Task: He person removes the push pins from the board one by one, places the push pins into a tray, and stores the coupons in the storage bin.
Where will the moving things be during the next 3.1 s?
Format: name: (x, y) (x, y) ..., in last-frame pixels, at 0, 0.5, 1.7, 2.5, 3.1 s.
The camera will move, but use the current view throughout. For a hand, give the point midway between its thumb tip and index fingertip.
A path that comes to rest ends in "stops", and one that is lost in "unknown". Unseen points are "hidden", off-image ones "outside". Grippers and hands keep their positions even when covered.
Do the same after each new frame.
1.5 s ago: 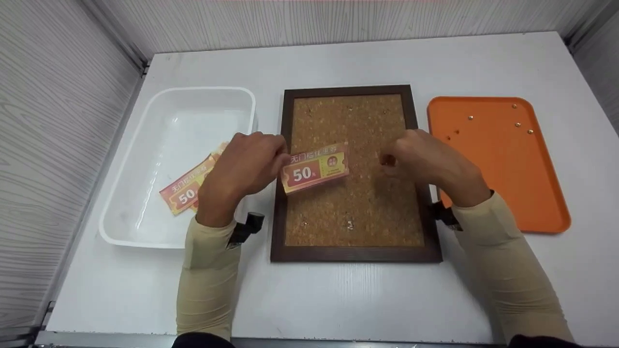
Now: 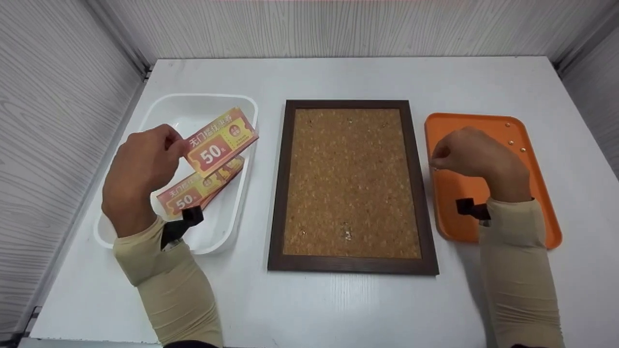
red and yellow coupon: (221, 142) (211, 144) (203, 168) (206, 194) (206, 194)
left hand: (182, 141) (174, 143) (170, 159) (171, 155) (189, 141)
right hand: (428, 161) (434, 162) (436, 170) stops

